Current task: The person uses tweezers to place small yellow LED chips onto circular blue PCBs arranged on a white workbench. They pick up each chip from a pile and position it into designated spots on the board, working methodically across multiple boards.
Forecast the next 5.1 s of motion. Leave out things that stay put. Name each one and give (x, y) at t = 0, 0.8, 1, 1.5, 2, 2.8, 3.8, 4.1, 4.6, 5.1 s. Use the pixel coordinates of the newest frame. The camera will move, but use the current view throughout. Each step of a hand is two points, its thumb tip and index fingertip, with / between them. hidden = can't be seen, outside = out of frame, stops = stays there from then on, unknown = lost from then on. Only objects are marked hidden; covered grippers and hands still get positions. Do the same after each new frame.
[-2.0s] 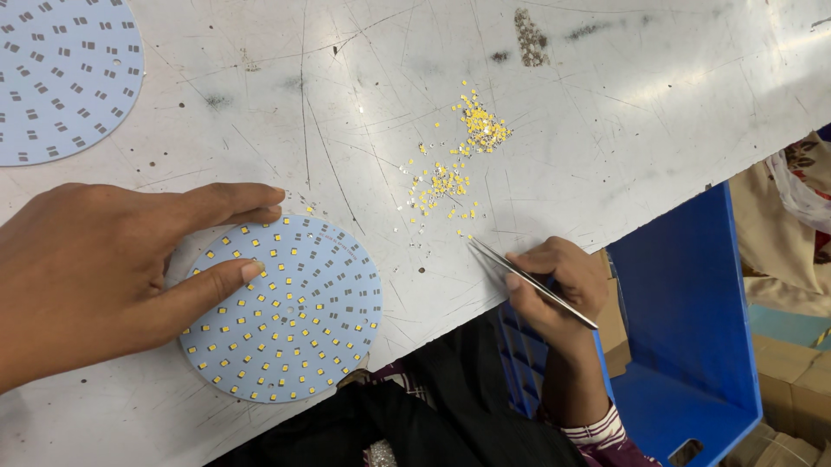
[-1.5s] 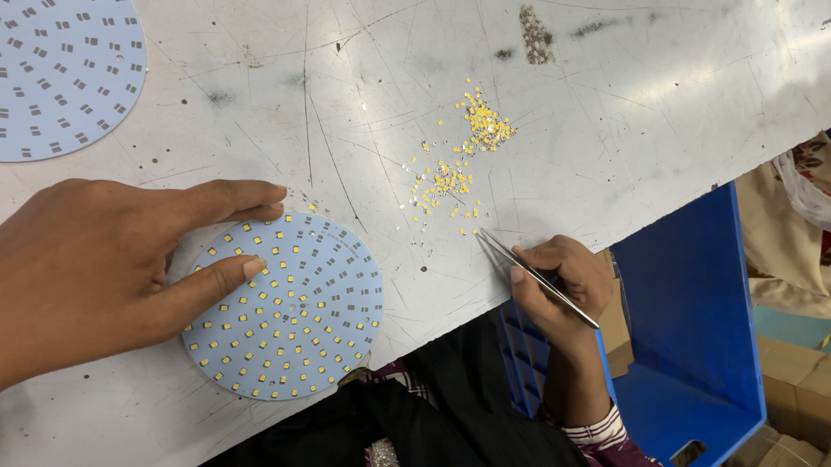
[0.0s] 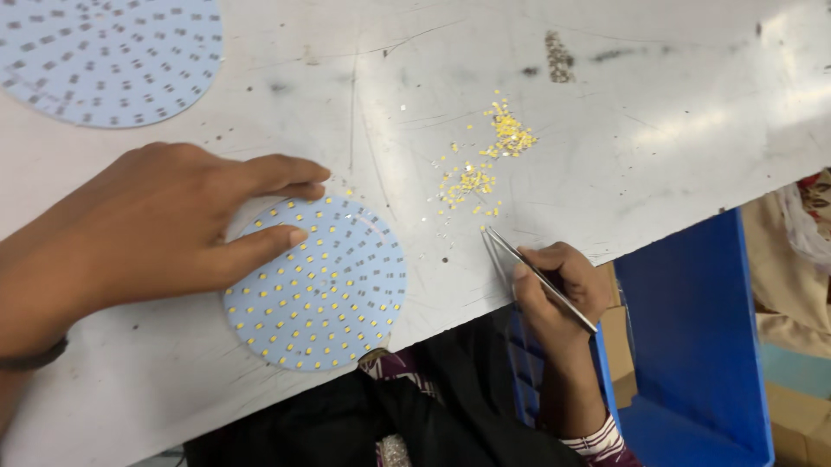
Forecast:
metal tweezers: (541, 280) (451, 348) (449, 347) (550, 267) (529, 265) (532, 263) (455, 328) (463, 322) (507, 282) (450, 238)
left hand: (300, 246)/(316, 182) (287, 242)/(320, 173) (290, 239)/(319, 174) (327, 235)/(349, 181) (280, 236)/(298, 171) (270, 259)/(283, 182) (261, 256)/(283, 184) (254, 258)/(281, 184) (264, 262)/(274, 199) (259, 266)/(270, 206)
right hand: (517, 262)/(523, 257) (418, 333)/(434, 326) (416, 334)/(433, 325) (526, 248)/(530, 243) (506, 247)/(515, 240) (510, 246)/(514, 236) (420, 323)/(435, 310) (428, 318)/(439, 303) (476, 267)/(479, 254) (423, 227)/(429, 210)

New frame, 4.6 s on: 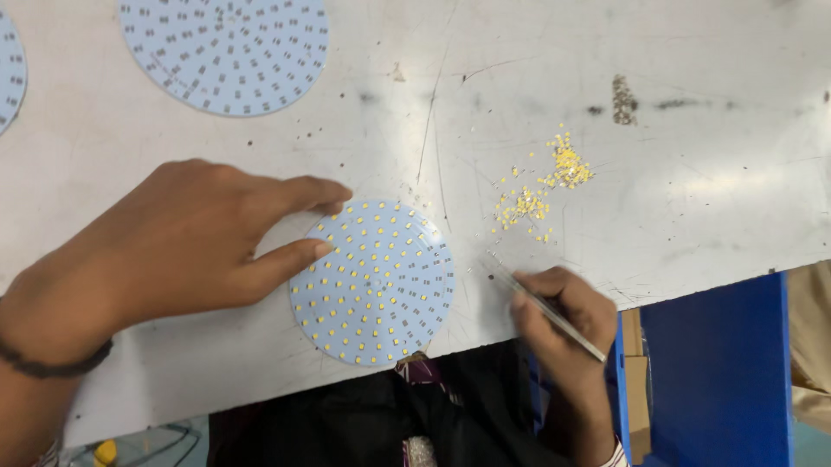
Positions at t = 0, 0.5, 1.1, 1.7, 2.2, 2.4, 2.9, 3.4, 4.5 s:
metal tweezers: (547, 309) (499, 257) (495, 254) (474, 360) (463, 372) (462, 371) (599, 248) (540, 315) (497, 357)
left hand: (330, 254)/(343, 198) (327, 257)/(340, 204) (316, 257)/(330, 210) (312, 250)/(334, 197) (306, 251)/(324, 198) (300, 252)/(319, 202) (296, 258)/(306, 215) (290, 261)/(296, 219) (294, 256)/(305, 210)
right hand: (517, 290)/(521, 278) (474, 244)/(482, 228) (469, 237)/(477, 225) (446, 342)/(462, 337) (436, 346)/(456, 344) (435, 346)/(454, 344) (584, 227)/(591, 224) (515, 296)/(526, 296) (467, 338)/(483, 333)

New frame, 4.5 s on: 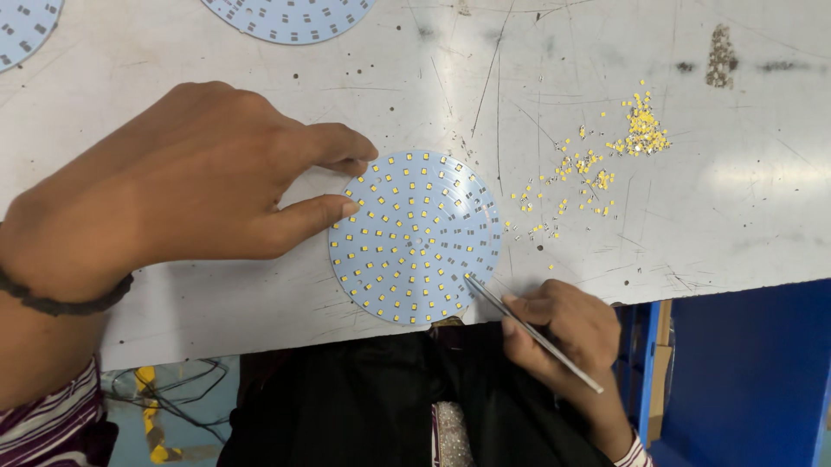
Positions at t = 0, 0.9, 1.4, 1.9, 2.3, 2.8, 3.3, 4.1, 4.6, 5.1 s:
metal tweezers: (534, 333) (573, 281) (581, 282) (582, 275) (582, 276) (535, 321) (525, 313) (586, 276) (587, 312) (514, 342)
right hand: (503, 310)/(521, 307) (544, 264)/(558, 258) (556, 260)/(567, 255) (559, 250)/(569, 244) (557, 253)/(567, 247) (497, 302)/(519, 296) (492, 304)/(509, 290) (555, 254)/(565, 249) (542, 283)/(554, 278) (488, 317)/(507, 315)

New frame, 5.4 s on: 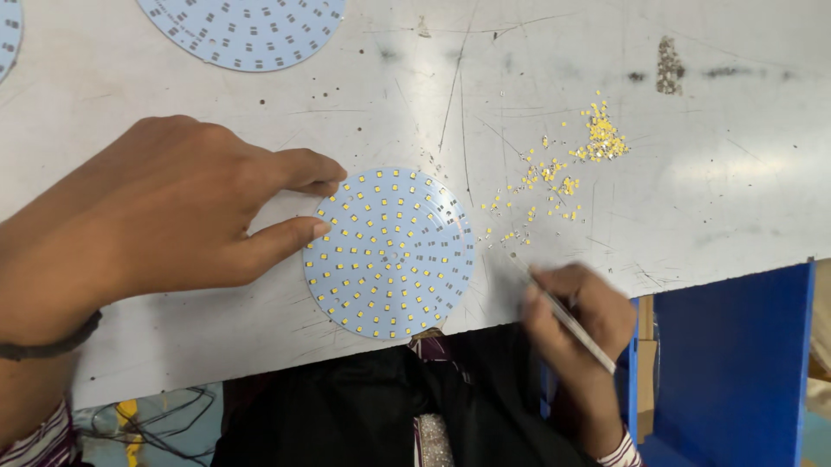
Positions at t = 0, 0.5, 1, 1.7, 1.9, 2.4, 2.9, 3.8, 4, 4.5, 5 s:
metal tweezers: (562, 314) (552, 290) (523, 344) (596, 326) (586, 323) (586, 323) (500, 377) (569, 308) (559, 303) (557, 301) (531, 344)
right hand: (526, 286)/(538, 281) (529, 271)/(539, 262) (492, 320)/(511, 320) (566, 307)/(581, 300) (555, 307)/(573, 300) (558, 304)/(573, 297) (475, 348)/(494, 350) (543, 285)/(553, 286) (533, 280)/(549, 285) (533, 277)/(547, 280) (499, 325)/(518, 323)

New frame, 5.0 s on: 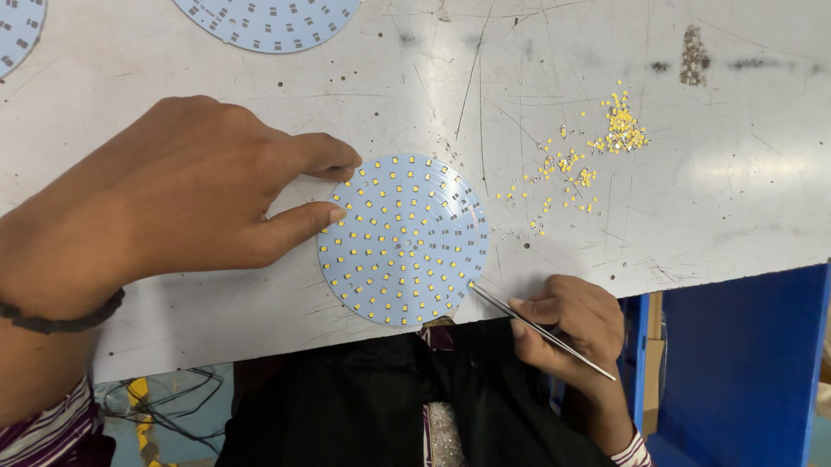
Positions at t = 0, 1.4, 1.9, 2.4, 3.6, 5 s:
metal tweezers: (543, 332) (594, 295) (519, 348) (596, 298) (579, 281) (554, 311)
right hand: (511, 313)/(531, 311) (564, 275)/(581, 273) (487, 324)/(507, 325) (564, 273)/(575, 271) (548, 262)/(566, 260) (522, 304)/(534, 291)

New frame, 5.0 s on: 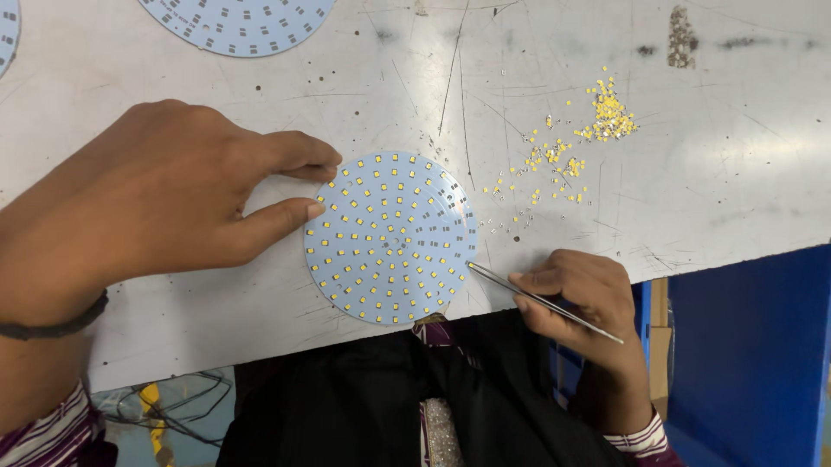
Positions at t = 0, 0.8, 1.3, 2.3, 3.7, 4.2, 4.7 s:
metal tweezers: (545, 302) (580, 271) (543, 291) (583, 288) (670, 202) (575, 280) (536, 267)
round blue circuit board with yellow LEDs: (391, 237) (391, 237) (391, 237) (390, 246) (342, 227) stops
left hand: (299, 207)/(311, 168) (305, 220)/(326, 166) (323, 217)/(349, 159) (318, 210)/(361, 144) (278, 159)/(276, 126) (285, 158)/(286, 119) (294, 160)/(296, 119)
right hand: (513, 297)/(525, 283) (548, 257)/(563, 252) (509, 287)/(519, 274) (544, 280)/(543, 269) (651, 184)/(641, 186) (545, 257)/(548, 251) (511, 243)/(523, 237)

